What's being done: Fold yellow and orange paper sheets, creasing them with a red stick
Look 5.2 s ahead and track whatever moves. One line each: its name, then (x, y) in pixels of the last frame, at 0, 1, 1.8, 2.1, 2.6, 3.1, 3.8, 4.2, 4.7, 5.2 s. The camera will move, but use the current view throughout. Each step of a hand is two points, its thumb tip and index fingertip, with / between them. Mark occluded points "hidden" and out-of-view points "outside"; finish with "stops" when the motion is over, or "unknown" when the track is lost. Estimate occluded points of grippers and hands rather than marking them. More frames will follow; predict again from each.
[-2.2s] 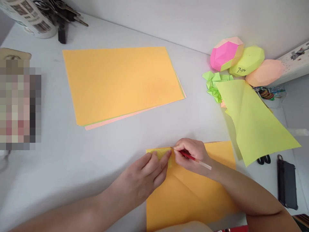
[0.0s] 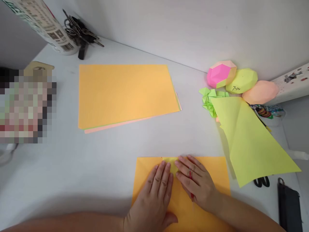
left hand: (179, 217)/(173, 174) (178, 216)/(171, 174) (179, 217)/(173, 173) (178, 217)/(174, 173) (179, 218)/(176, 173) stops

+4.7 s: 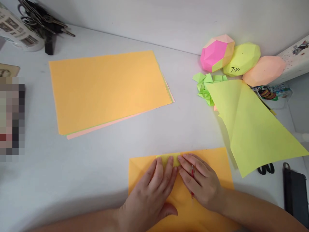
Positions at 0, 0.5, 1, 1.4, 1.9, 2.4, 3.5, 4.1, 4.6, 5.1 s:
small folded yellow paper: (167, 160) (167, 161) (167, 160) (168, 160) (171, 158) (170, 158) (169, 159) (169, 159) (169, 159) (174, 163)
red stick with clear end: (193, 177) (193, 177) (193, 177) (203, 184) (205, 167) (204, 166) (203, 167) (203, 167) (222, 146) (207, 209)
right hand: (188, 175)/(178, 169) (188, 175)/(178, 168) (187, 176)/(178, 169) (190, 176)/(182, 169) (186, 158)/(187, 161) (184, 157)/(189, 162) (185, 157)/(189, 163) (184, 158)/(188, 163) (214, 136)/(208, 137) (196, 211)/(193, 195)

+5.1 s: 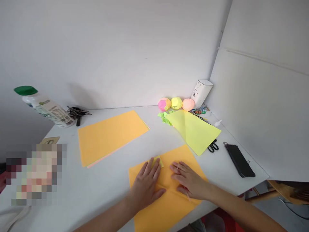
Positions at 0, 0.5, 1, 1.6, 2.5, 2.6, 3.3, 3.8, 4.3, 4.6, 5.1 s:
creased orange paper sheet: (167, 184) (162, 166) (160, 159) (154, 157) stops
small folded yellow paper: (156, 162) (150, 178) (143, 177) (135, 181) (135, 192) (134, 192) (136, 192) stops
red stick with clear end: (182, 180) (174, 165) (168, 160) (154, 179) (153, 182) (152, 183) (152, 180) stops
left hand: (165, 190)/(161, 166) (151, 209)/(153, 181) (133, 183)/(147, 178) (128, 178)/(133, 180) (132, 189)/(136, 187) (132, 189)/(136, 187) (133, 190)/(138, 183) (132, 190)/(137, 187) stops
right hand: (177, 185)/(172, 176) (169, 167)/(165, 161) (163, 159)/(159, 157) (147, 181)/(142, 180) (144, 195)/(142, 192) (144, 194)/(141, 193) (145, 189)/(140, 189) (143, 187)/(139, 183) (141, 186)/(139, 182) (142, 186)/(138, 182) (142, 189)/(138, 183)

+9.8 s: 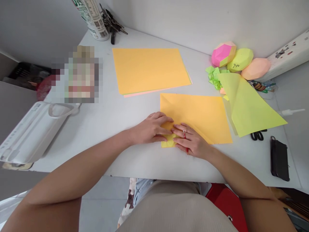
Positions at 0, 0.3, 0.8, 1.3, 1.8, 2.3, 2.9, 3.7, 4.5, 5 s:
left hand: (167, 139)/(170, 136) (167, 139)/(170, 136) (165, 139)/(166, 137) (164, 136)/(164, 135) stops

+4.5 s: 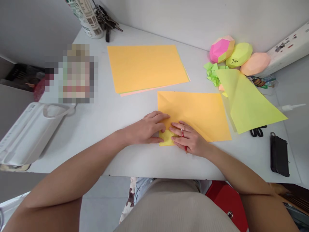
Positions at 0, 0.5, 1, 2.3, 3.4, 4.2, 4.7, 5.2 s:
small folded yellow paper: (167, 138) (167, 138) (169, 140) (173, 138) (169, 140) (174, 138) stops
red stick with clear end: (184, 140) (184, 140) (184, 141) (197, 154) stops
left hand: (163, 140)/(161, 134) (162, 140)/(162, 134) (164, 140)/(169, 144) (166, 143)/(179, 145) (160, 132)/(179, 139) (163, 139)/(177, 147) (166, 139)/(178, 147) (163, 137)/(178, 147)
right hand: (175, 141)/(172, 141) (175, 141)/(172, 141) (176, 141)/(171, 141) (186, 149)/(190, 152) stops

